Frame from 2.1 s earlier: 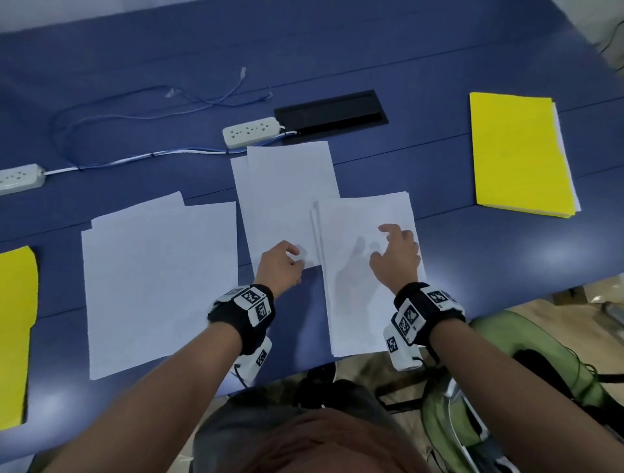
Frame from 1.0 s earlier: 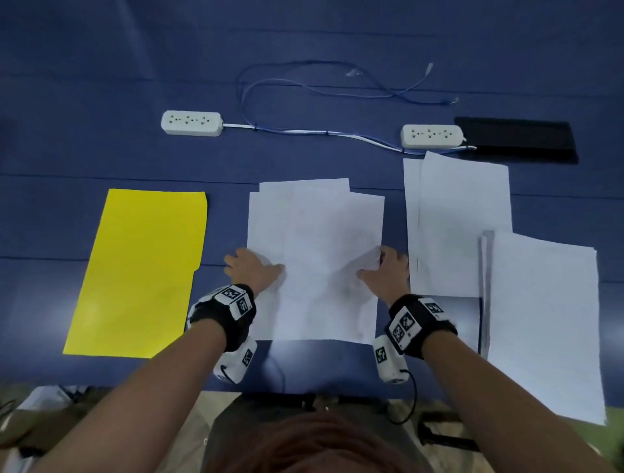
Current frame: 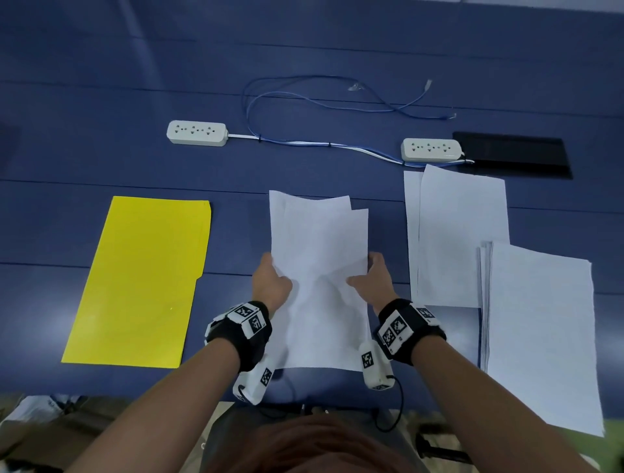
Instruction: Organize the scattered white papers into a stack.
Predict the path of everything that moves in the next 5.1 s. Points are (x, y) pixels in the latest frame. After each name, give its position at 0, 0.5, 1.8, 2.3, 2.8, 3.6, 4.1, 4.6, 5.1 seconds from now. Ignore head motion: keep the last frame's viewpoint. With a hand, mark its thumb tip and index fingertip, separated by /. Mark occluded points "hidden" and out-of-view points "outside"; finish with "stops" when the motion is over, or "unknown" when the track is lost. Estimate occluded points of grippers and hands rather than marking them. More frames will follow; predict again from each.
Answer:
loose white paper sheets: (320, 281) (332, 299) (393, 227) (387, 240) (409, 242) (563, 325) (558, 337) (553, 336) hidden
left hand: (281, 279)/(279, 270) (301, 300)/(277, 261) (342, 250)/(345, 258) (339, 269)/(346, 266) (354, 272)/(354, 278) (495, 308)/(494, 308) (495, 322)/(505, 318) (495, 320)/(491, 305) (396, 290)/(394, 283)
right hand: (351, 280)/(363, 260) (381, 286)/(383, 293) (433, 247)/(434, 226) (423, 270)/(415, 259) (441, 282)/(432, 281) (623, 358)/(615, 329) (612, 364)/(602, 338) (592, 359)/(607, 330) (502, 308)/(500, 283)

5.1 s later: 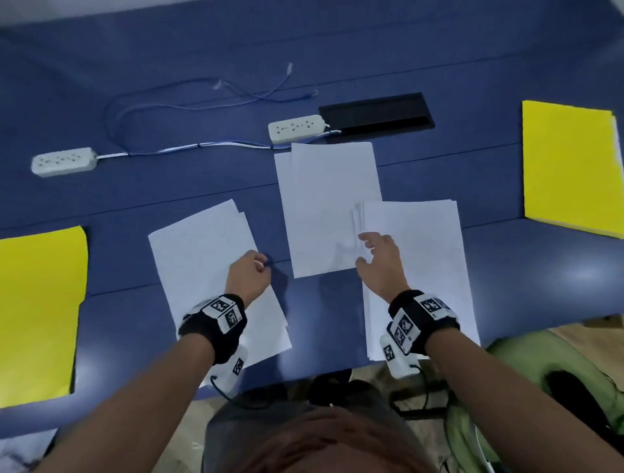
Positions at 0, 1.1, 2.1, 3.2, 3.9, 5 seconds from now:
loose white paper sheets: (215, 283) (191, 294) (165, 205) (205, 210) (394, 254) (422, 277)
left hand: (265, 268)/(266, 262) (176, 285)/(161, 278) (163, 235)/(156, 223) (176, 249)/(181, 248) (336, 254)/(333, 263) (359, 261)/(354, 251)
right hand: (362, 261)/(358, 238) (230, 271)/(252, 255) (224, 224)/(226, 202) (269, 227)/(268, 212) (439, 267)/(439, 245) (455, 283)/(468, 255)

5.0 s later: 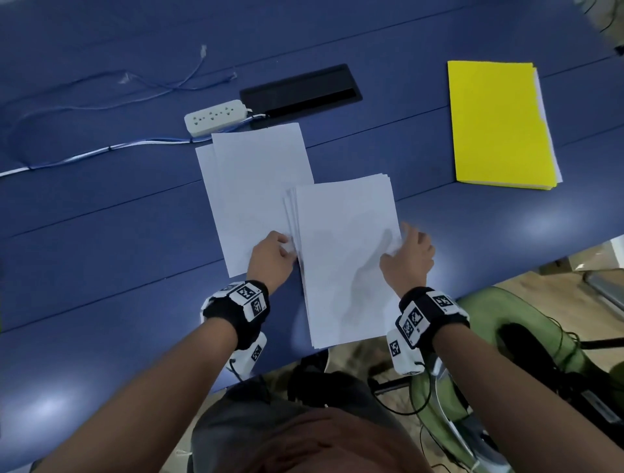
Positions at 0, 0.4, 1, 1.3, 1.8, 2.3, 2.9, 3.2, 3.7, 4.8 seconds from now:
loose white paper sheets: (256, 193) (258, 193) (243, 200) (175, 211) (131, 240) (85, 229) (97, 249) (110, 246) (155, 214) (347, 260)
left hand: (292, 250)/(286, 241) (245, 228)/(208, 228) (215, 243)/(217, 241) (158, 262)/(156, 264) (93, 302)/(79, 309) (50, 273)/(44, 260) (58, 274)/(46, 263) (57, 283)/(59, 272) (97, 252)/(101, 235) (313, 260)/(288, 249)
right hand: (390, 258)/(401, 228) (324, 271)/(323, 242) (318, 276)/(319, 250) (278, 262)/(287, 237) (154, 243)/(170, 224) (113, 245)/(118, 222) (131, 248)/(131, 230) (159, 250)/(160, 230) (216, 225)/(213, 211) (383, 255)/(401, 242)

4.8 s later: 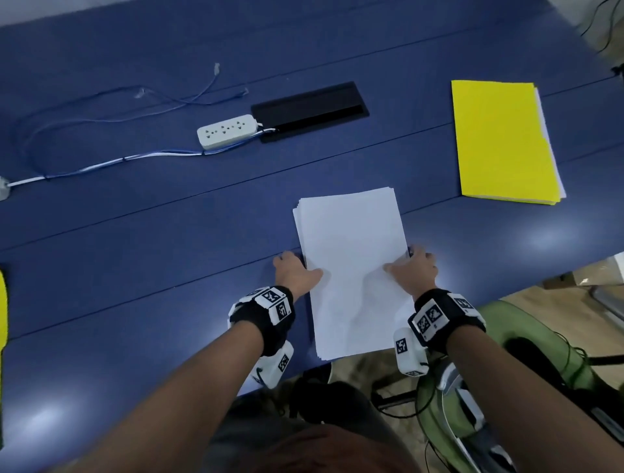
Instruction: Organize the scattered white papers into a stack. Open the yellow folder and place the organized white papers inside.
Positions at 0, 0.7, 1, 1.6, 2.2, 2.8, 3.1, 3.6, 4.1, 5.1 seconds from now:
yellow folder: (3, 312) (3, 312) (3, 312) (3, 312) (3, 312) (3, 312) (3, 312) (3, 312) outside outside
thick white paper stack: (354, 273) (332, 284) (316, 285) (258, 161) (274, 179) (326, 262) (323, 267) (332, 261) stops
left hand: (321, 271)/(296, 260) (318, 275)/(280, 277) (294, 278)/(266, 284) (199, 202)/(182, 182) (217, 225)/(215, 213) (283, 267)/(278, 263) (261, 273)/(261, 263) (103, 309)/(105, 298) outside (31, 369)/(39, 372)
right hand: (390, 267)/(408, 254) (350, 272)/(375, 257) (331, 273)/(344, 268) (289, 187)/(295, 165) (302, 211)/(307, 192) (361, 255)/(361, 246) (351, 262)/(362, 233) (214, 262)/(212, 243) (68, 320)/(65, 308) (43, 334)/(66, 339)

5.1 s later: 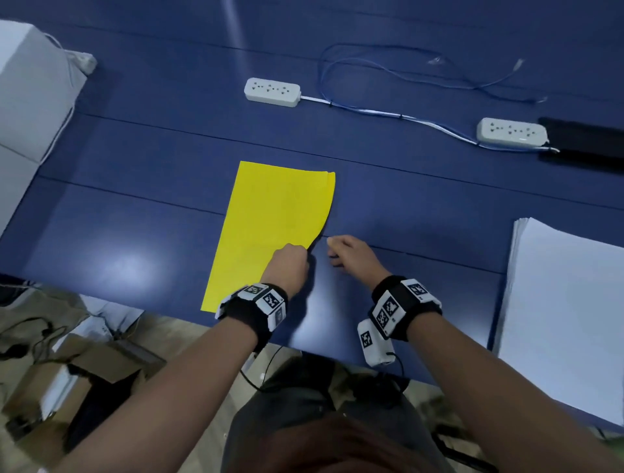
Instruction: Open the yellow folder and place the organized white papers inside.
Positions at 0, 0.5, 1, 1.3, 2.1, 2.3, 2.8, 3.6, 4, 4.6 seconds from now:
yellow folder: (268, 239) (383, 257) (419, 262) (419, 261) (370, 248) (365, 255) (351, 255) (335, 250) stops
thick white paper stack: (567, 317) (567, 317) (567, 317) (567, 317) (567, 317) (567, 317) (567, 317) (544, 317) (535, 320) (545, 307)
left hand: (296, 260)/(294, 265) (431, 288)/(429, 302) (472, 294)/(468, 312) (452, 254)/(444, 267) (291, 252)/(282, 220) (282, 270)/(275, 237) (314, 253)/(305, 227) (547, 305)/(488, 278) (547, 308)/(485, 281) (543, 303)/(488, 273)
right hand: (326, 240)/(340, 254) (436, 268)/(434, 281) (492, 264)/(464, 277) (482, 278)/(478, 268) (467, 297)/(503, 267) (461, 299)/(489, 270) (466, 292)/(496, 272) (603, 324)/(606, 327) (592, 324)/(619, 328) (620, 320)/(618, 306)

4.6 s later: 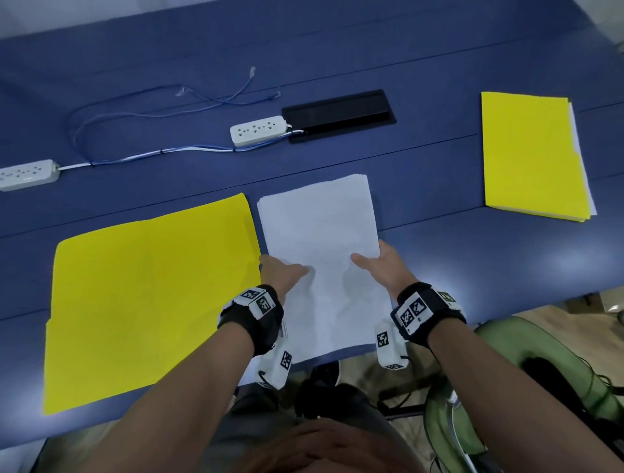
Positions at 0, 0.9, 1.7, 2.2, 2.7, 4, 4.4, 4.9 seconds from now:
thick white paper stack: (325, 265) (323, 210) (307, 194) (194, 229) (193, 273) (206, 286) stops
left hand: (309, 265)/(271, 258) (283, 234)/(276, 219) (261, 227)/(262, 216) (142, 239)/(141, 229) (142, 274)/(147, 272) (83, 313)/(38, 338) (54, 316)/(17, 338) (23, 301)/(19, 283)
right hand: (353, 254)/(353, 242) (351, 226)/(358, 210) (338, 216)/(347, 200) (231, 217)/(237, 204) (223, 253)/(232, 245) (226, 277)/(264, 256) (232, 278)/(266, 256) (235, 280)/(269, 255)

